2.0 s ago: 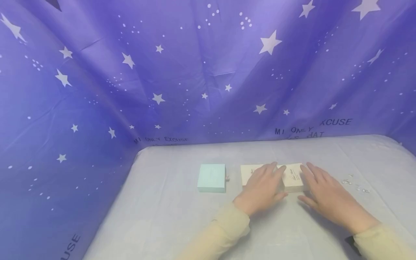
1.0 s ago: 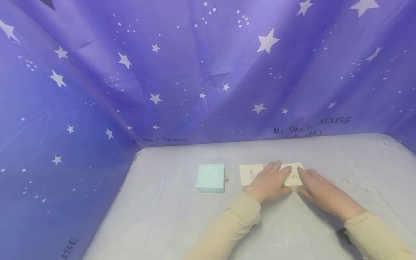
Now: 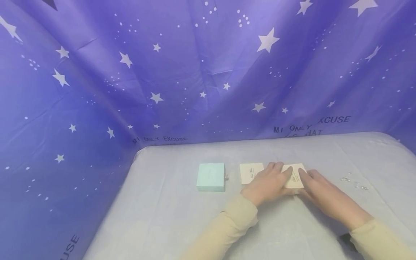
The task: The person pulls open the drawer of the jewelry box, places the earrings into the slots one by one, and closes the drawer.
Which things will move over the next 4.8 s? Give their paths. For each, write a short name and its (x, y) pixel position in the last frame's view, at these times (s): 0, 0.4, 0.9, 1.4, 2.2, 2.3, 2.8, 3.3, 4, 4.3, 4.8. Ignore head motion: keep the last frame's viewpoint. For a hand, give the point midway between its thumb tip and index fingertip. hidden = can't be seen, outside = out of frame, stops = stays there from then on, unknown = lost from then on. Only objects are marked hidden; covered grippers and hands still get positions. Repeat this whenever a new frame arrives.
cream jewelry box with drawer: (294, 177) (291, 181) (283, 190) (275, 199) (267, 210) (267, 209) (268, 210) stops
left hand: (302, 180) (300, 184) (290, 192) (279, 204) (271, 214) stops
right hand: (303, 180) (302, 183) (292, 192) (285, 202) (280, 214) (280, 215) (281, 215) (287, 207) (289, 209) (292, 210) (297, 209)

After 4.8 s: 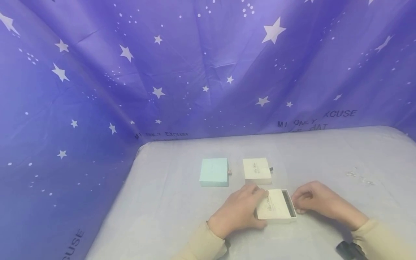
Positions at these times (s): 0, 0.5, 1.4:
right hand: (301, 205) (314, 202) (319, 199)

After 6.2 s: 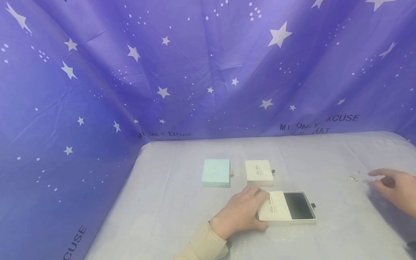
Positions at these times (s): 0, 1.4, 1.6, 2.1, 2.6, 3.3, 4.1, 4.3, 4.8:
small silver earring: (371, 184) (338, 189) (329, 189) (315, 193) (304, 197) (295, 199) (298, 203) (298, 203) (300, 201)
right hand: (379, 180) (345, 192) (338, 191) (323, 195) (312, 199) (302, 203) (303, 205) (303, 206) (305, 200)

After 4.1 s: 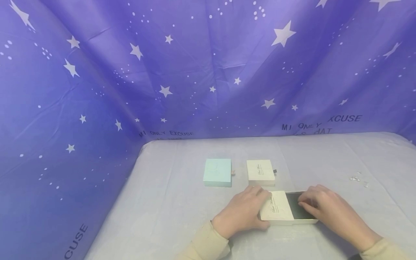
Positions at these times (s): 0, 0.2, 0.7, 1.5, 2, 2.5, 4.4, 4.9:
right hand: (305, 205) (305, 206) (308, 200) (339, 185) (357, 183) (371, 183) unknown

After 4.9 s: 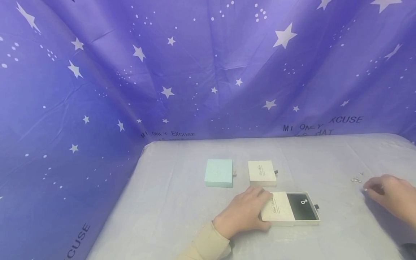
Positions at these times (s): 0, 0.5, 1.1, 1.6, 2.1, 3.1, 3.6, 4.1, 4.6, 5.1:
small silver earring: (365, 190) (361, 189) (353, 188) (342, 190) (332, 193) (308, 196) (298, 202) (294, 201) (290, 204) (292, 207)
right hand: (375, 190) (368, 188) (358, 188) (349, 193) (339, 197) (314, 201) (305, 206) (299, 204) (295, 207) (297, 212)

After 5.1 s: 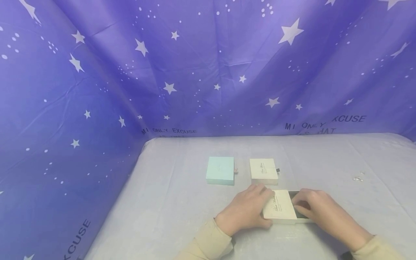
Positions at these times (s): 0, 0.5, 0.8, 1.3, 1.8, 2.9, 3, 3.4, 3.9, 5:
right hand: (299, 210) (299, 209) (309, 198) (325, 201) (324, 207) (319, 208) (319, 208) (317, 209) (313, 208) (303, 207)

